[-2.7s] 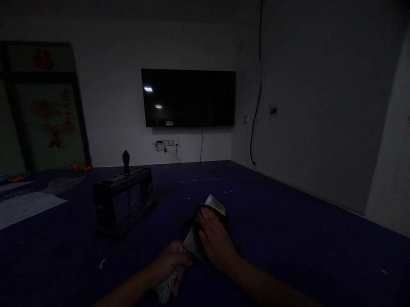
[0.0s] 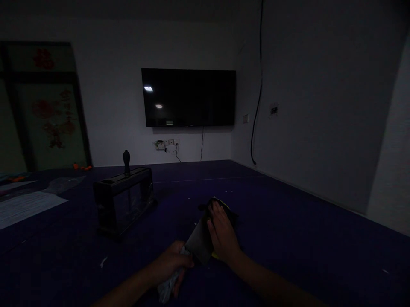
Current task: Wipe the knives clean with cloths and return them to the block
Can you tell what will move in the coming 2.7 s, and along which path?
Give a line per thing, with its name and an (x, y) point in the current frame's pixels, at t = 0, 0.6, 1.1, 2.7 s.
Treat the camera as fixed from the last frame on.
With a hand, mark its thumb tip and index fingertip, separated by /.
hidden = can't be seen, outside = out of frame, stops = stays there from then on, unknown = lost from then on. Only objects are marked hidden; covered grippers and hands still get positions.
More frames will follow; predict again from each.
cleaver with patterned handle: (197, 241) (193, 234) (198, 241) (187, 224)
left hand: (192, 265)/(191, 266) (189, 257)/(188, 259) (192, 266)/(190, 266) (182, 244)/(180, 252)
right hand: (209, 223)/(208, 205) (212, 216)/(213, 202) (212, 218)/(213, 202) (206, 221)/(202, 215)

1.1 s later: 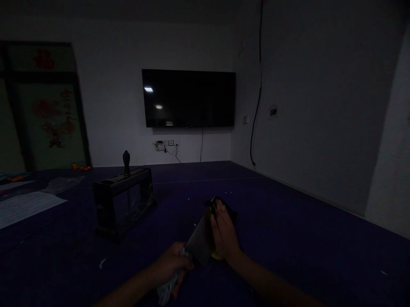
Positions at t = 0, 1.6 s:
cleaver with patterned handle: (197, 241) (186, 225)
left hand: (192, 266)/(190, 267) (182, 244)/(180, 252)
right hand: (212, 219)/(212, 202) (206, 222)/(202, 216)

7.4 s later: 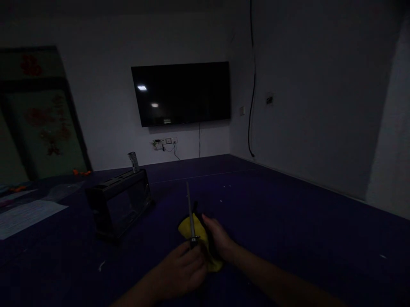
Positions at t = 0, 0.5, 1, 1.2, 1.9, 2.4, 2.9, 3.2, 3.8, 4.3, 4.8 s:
yellow and dark gray cloth: (201, 239) (199, 245) (196, 253) (196, 254) (192, 254) (193, 256) stops
black-handled honing steel: (192, 229) (188, 225) (190, 230) (188, 230) (187, 231) (187, 233) stops
left hand: (204, 271)/(206, 269) (190, 262)/(195, 258) (183, 243)/(185, 253) (192, 257)/(192, 259) (184, 268)/(189, 260) (188, 255)/(190, 262) (189, 253)/(192, 266) (190, 254)/(193, 266) (190, 253)/(193, 262) (191, 256)/(193, 267) (189, 254)/(189, 268)

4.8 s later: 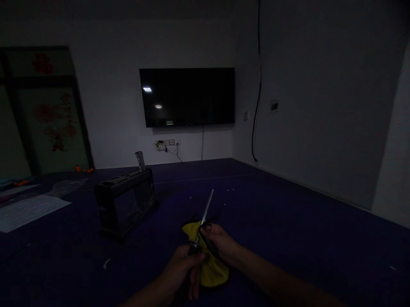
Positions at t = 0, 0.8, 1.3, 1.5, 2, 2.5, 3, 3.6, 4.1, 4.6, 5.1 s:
left hand: (204, 253)/(203, 266) (206, 255)/(207, 271) (206, 255)/(207, 265) (206, 256)/(208, 263) (207, 257)/(208, 270) (208, 256)/(209, 261) (208, 258)/(209, 266) (209, 260)/(209, 269) (207, 258)/(210, 264) (208, 261)/(207, 272) (209, 260)/(209, 272)
right hand: (199, 230)/(195, 233) (202, 226)/(199, 224) unknown

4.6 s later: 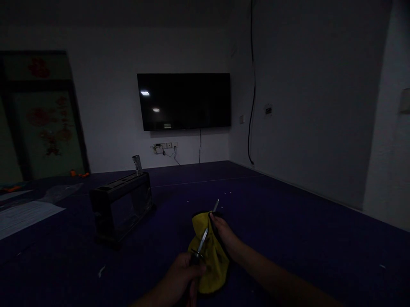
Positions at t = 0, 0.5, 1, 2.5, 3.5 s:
right hand: (209, 213)/(202, 220) (208, 215)/(201, 221) (208, 215)/(200, 221) (213, 210)/(206, 216) (216, 205)/(209, 211)

